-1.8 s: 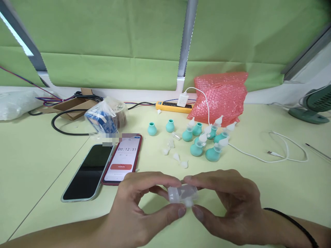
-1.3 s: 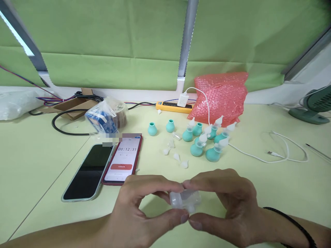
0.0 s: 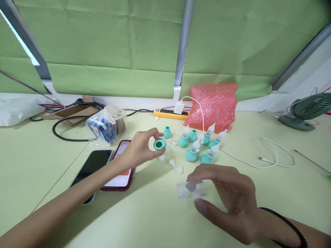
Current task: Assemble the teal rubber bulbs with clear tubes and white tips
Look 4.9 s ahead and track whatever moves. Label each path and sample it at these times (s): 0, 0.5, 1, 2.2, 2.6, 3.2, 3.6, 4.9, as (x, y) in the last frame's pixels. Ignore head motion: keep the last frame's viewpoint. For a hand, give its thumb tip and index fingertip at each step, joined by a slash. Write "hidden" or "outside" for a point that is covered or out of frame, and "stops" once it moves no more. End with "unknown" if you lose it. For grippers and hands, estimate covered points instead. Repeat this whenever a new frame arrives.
teal rubber bulb: (160, 145) (162, 195) (160, 193) (166, 198) (171, 198) (150, 167) (152, 174) (156, 187)
clear plastic tube: (191, 189) (209, 206) (194, 196) (189, 197) (189, 197) (171, 159) (173, 165) (175, 187)
white pointed tip: (172, 163) (172, 163) (172, 163) (172, 163) (172, 163) hidden hidden (189, 188)
left hand: (163, 147)/(161, 142) (173, 202)/(185, 188) (182, 207)/(179, 196) (180, 206)/(178, 194) (182, 203)/(178, 190) (164, 168)/(162, 155) (167, 172)/(171, 159) (169, 192)/(178, 179)
right hand: (198, 200)/(193, 182) (220, 241)/(210, 191) (200, 216)/(196, 196) (191, 213)/(187, 193) (188, 212)/(185, 191) (178, 169)/(172, 158) (176, 169)/(172, 171) (198, 197)/(184, 187)

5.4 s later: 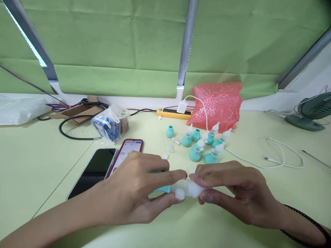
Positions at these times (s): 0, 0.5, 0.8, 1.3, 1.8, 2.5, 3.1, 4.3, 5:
teal rubber bulb: (162, 188) (162, 183) (161, 174) (166, 175) (151, 144) (153, 141) stops
clear plastic tube: (180, 188) (180, 184) (181, 181) (184, 180) (158, 133) (153, 134) stops
clear plastic tube: (171, 149) (171, 149) (171, 149) (171, 149) (171, 149) hidden hidden (180, 176) (181, 175)
white pointed tip: (195, 188) (196, 183) (197, 177) (198, 177) (165, 125) (152, 130) stops
left hand: (179, 193)/(186, 180) (180, 189)/(187, 177) (177, 179)/(183, 167) (178, 178)/(185, 167) (162, 135)/(163, 135) (154, 134)/(156, 126) (147, 143)/(147, 142) (177, 176)/(185, 177) (178, 176)/(180, 177)
right hand: (203, 197)/(193, 183) (201, 193)/(194, 178) (198, 187)/(191, 168) (195, 183)/(186, 177) (204, 171)/(199, 163) (176, 160)/(165, 151) (175, 163)/(167, 161) (178, 183)/(182, 173) (179, 181)/(182, 172)

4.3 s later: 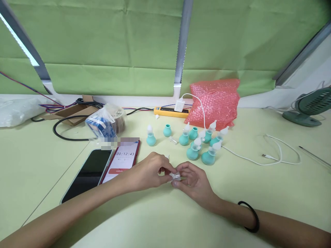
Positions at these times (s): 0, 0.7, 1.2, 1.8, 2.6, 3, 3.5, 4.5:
left hand: (172, 177)/(180, 178) (173, 176)/(175, 178) (172, 177)/(178, 173) (176, 178)/(176, 178) (169, 179)/(172, 185) (165, 174)/(168, 179) (171, 169)/(174, 171) (183, 196)/(187, 181)
right hand: (173, 184)/(177, 173) (174, 182)/(178, 173) (174, 182)/(178, 173) (174, 183)/(178, 174) (174, 184)/(175, 173) (173, 187)/(174, 175) (175, 183)/(174, 174) (182, 186)/(187, 181)

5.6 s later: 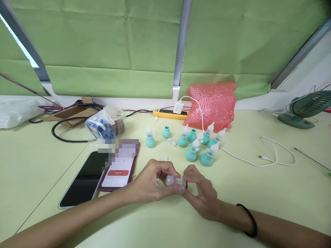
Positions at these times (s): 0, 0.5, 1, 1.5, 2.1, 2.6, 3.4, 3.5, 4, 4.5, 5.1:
teal rubber bulb: (167, 132) (167, 132) (164, 133) hidden hidden (196, 175) (208, 183) (209, 185) (201, 190) (195, 181) (191, 169)
clear plastic tube: (176, 182) (168, 164) (168, 166) (162, 164) (169, 170) (175, 171) (175, 175) (176, 176) (172, 183) (176, 182) (172, 165)
left hand: (186, 190)/(179, 185) (175, 162)/(163, 166) (169, 159)/(176, 158) (169, 167)/(172, 151) (172, 182)/(171, 168) (177, 182)/(179, 166) (176, 183)/(171, 176) (178, 187)/(176, 171) (174, 190)/(177, 183) (167, 184)/(175, 183) (158, 168)/(168, 156)
right hand: (181, 187)/(183, 185) (182, 144)/(183, 124) (167, 134)/(161, 130) (163, 163)/(153, 152) (168, 189)/(161, 172) (198, 186)/(189, 167) (203, 191)/(207, 175) (201, 190)/(206, 178) (197, 188)/(187, 184) (182, 185)/(181, 178) (178, 174)/(179, 172)

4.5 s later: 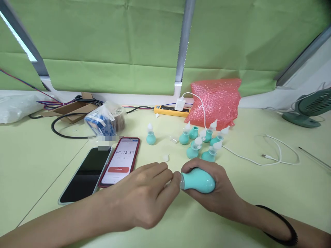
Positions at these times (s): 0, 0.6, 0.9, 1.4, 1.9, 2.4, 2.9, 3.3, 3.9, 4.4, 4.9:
teal rubber bulb: (199, 180) (194, 167) (195, 165) (193, 170) (190, 176) (194, 184) (199, 194) (208, 193) (230, 193) (233, 216) (236, 204)
clear plastic tube: (179, 181) (174, 163) (180, 156) (177, 163) (177, 166) (181, 170) (184, 185) (190, 183) (194, 178) (195, 194) (196, 192)
white pointed tip: (166, 158) (166, 158) (166, 158) (165, 152) (164, 145) (174, 162) (174, 170) (173, 174) (172, 174) (173, 191) (174, 193)
left hand: (169, 184)/(177, 183) (160, 166)/(170, 153) (152, 161)/(150, 161) (159, 163)/(161, 167) (168, 146)/(171, 142) (173, 159)/(182, 155) (175, 170)/(183, 165) (172, 178)/(183, 170) (172, 186)/(188, 169) (175, 200)/(193, 189) (174, 202)/(197, 186)
right hand: (184, 184)/(184, 178) (181, 173)/(181, 171) (183, 165)/(183, 165) (181, 172)/(180, 169) (178, 176)/(178, 170) (181, 182)/(181, 175) (188, 203)/(186, 185) (193, 198)/(190, 178) (208, 187)/(201, 177) (219, 215)/(205, 204) (209, 199)/(202, 189)

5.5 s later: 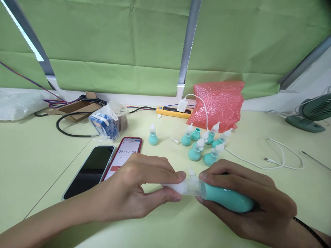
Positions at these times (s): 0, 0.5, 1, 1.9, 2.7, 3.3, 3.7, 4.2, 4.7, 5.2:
teal rubber bulb: (228, 197) (227, 196) (226, 196) (158, 160) (152, 150) stops
clear plastic tube: (193, 186) (193, 186) (192, 186) (157, 149) (152, 144) stops
clear plastic tube: (176, 141) (176, 141) (176, 141) (176, 141) (176, 141) (176, 141) (176, 141) (174, 153) (172, 166) (184, 177)
white pointed tip: (176, 187) (176, 187) (175, 187) (156, 141) (152, 138) stops
left hand: (180, 196)/(195, 187) (182, 198)/(193, 190) (182, 198)/(192, 189) (162, 146)/(162, 138) (153, 140)/(158, 130) (133, 170)/(135, 176) (145, 165)/(149, 174) (142, 179)/(147, 191) (170, 162)/(172, 162) (179, 185)/(189, 184)
right hand: (207, 196)/(204, 184) (206, 197)/(204, 183) (205, 197)/(205, 182) (187, 188)/(182, 170) (196, 182)/(185, 176) (198, 179)/(188, 179) (186, 171)/(178, 167) (175, 146)/(169, 147) (170, 165)/(165, 159) (185, 168)/(200, 179)

